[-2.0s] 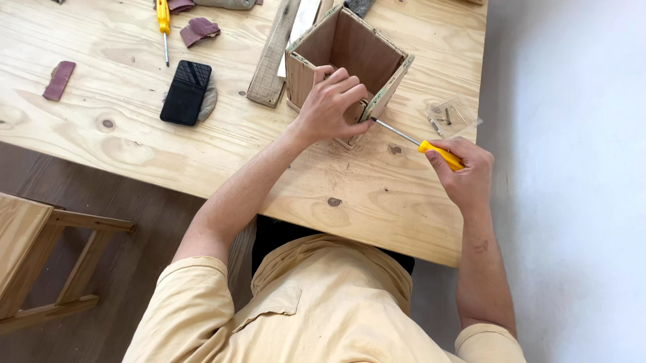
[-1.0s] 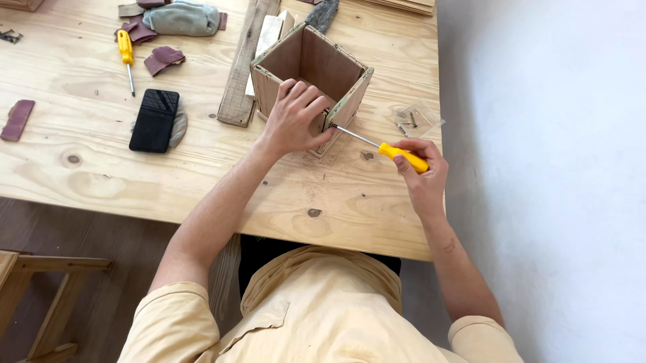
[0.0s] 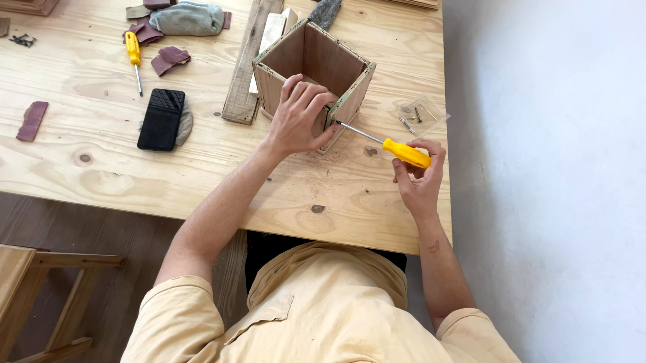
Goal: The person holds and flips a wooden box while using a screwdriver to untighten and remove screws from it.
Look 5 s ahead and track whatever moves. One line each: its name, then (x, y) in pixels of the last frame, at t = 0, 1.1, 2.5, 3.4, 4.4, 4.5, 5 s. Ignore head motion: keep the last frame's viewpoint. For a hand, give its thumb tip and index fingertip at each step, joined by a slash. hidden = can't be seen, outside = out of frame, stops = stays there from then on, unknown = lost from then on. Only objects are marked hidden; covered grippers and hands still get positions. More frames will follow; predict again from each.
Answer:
yellow-handled screwdriver: (389, 145) (389, 146) hidden (400, 180) (377, 166) stops
small dark screw: (337, 122) (339, 124) (363, 151) (409, 119) hidden hidden hidden
left hand: (338, 124)/(334, 101) (335, 122)/(338, 121) (343, 124)/(343, 124) (335, 139)/(326, 102) (338, 131)/(327, 102) stops
right hand: (394, 158)/(417, 143) (403, 160)/(417, 143) (365, 154)/(364, 147) (410, 117)/(419, 118) (381, 167)/(379, 164) (381, 164)/(376, 168) (384, 160)/(385, 153)

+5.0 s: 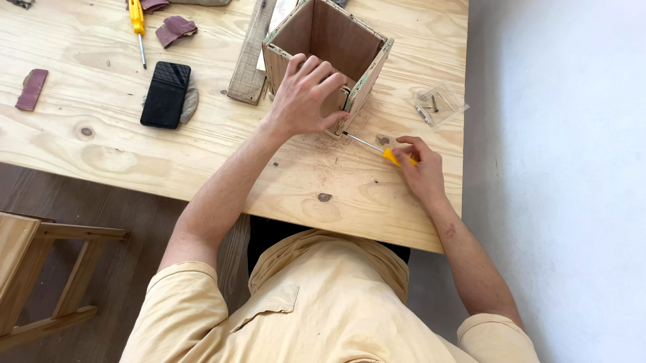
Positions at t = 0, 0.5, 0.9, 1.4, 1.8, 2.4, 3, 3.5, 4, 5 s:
yellow-handled screwdriver: (388, 153) (394, 144) (392, 148) (394, 147) (395, 148) (397, 150) (409, 155) (411, 165) stops
small dark screw: (344, 133) (348, 130) (348, 131) (348, 131) (349, 132) (350, 132) (345, 132) (345, 133) (345, 132) (403, 114)
right hand: (395, 150)/(397, 143) (403, 150)/(418, 138) (409, 142)/(408, 146) (396, 155)/(409, 144) (405, 149)/(413, 145) (397, 160)/(408, 149) (415, 162)/(420, 157) (346, 134)/(346, 136) (344, 131)/(344, 135) (407, 119)/(408, 115)

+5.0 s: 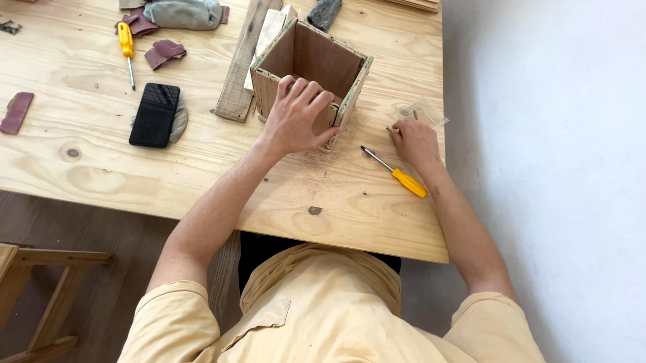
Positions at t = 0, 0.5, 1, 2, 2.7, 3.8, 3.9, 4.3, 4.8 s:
yellow-handled screwdriver: (397, 173) (397, 173) (387, 170) (382, 160) stops
small dark screw: (389, 129) (416, 116) hidden hidden hidden hidden hidden hidden hidden
right hand: (393, 133)/(394, 130) (420, 118)/(418, 116) (397, 174)/(394, 165) (392, 161)/(383, 160) (391, 161)/(382, 160) (383, 166)/(382, 158) (387, 166)/(380, 165) (390, 162)/(386, 170) (382, 171)/(386, 166)

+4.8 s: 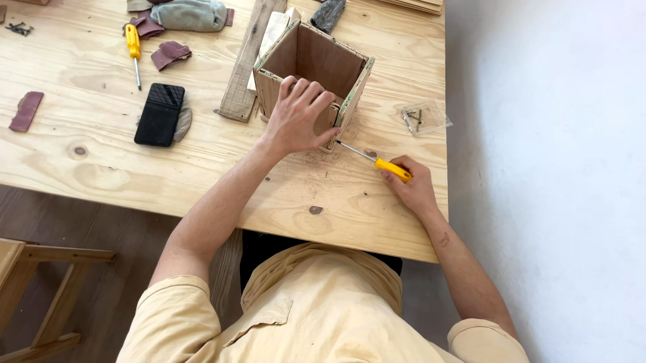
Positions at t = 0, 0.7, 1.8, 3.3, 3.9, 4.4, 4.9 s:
right hand: (382, 172)/(387, 167) (386, 165)/(387, 170) (387, 167)/(389, 158) (382, 171)/(386, 166) (388, 173)/(393, 162) (386, 171)/(390, 154) (395, 160)/(391, 157)

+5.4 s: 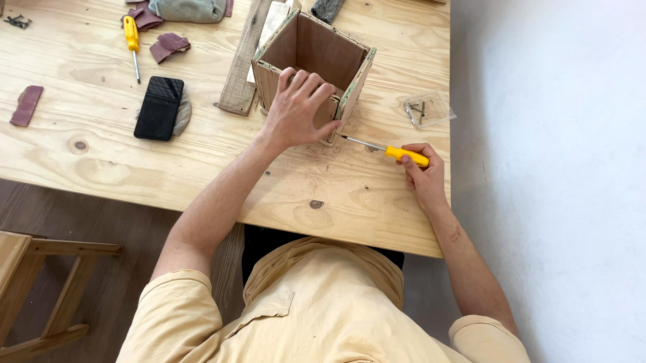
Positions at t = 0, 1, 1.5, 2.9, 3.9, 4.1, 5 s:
yellow-handled screwdriver: (391, 151) (389, 155) (390, 155) (390, 160) (401, 169) (401, 169) (381, 143)
small dark screw: (343, 136) (344, 137) (344, 137) (340, 135) (355, 146) (411, 107) hidden
right hand: (403, 153)/(402, 149) (402, 154)/(407, 151) (393, 160)/(406, 149) (397, 170)/(403, 159) (355, 141)/(357, 135) (411, 110)/(416, 109) (399, 144)/(396, 139)

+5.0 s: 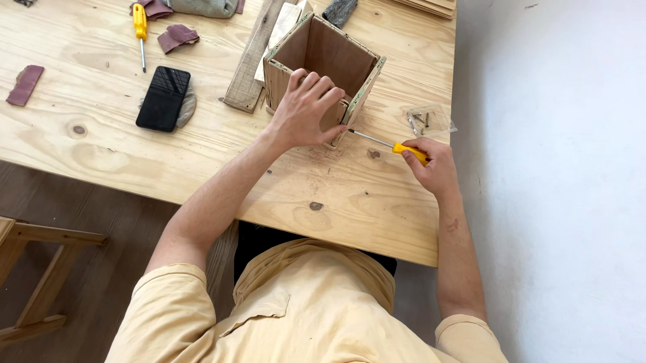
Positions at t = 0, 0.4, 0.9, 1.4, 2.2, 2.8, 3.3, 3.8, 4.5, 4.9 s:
yellow-handled screwdriver: (398, 148) (396, 155) (393, 161) (393, 164) (402, 161) stops
right hand: (403, 152)/(401, 146) (398, 153)/(389, 160) (398, 158)/(390, 169) (398, 159)/(391, 173) (412, 156)/(397, 174) (392, 170)/(401, 165) (414, 158)/(396, 178) (397, 169)/(408, 166) (409, 162)/(395, 178) (400, 168)/(396, 174)

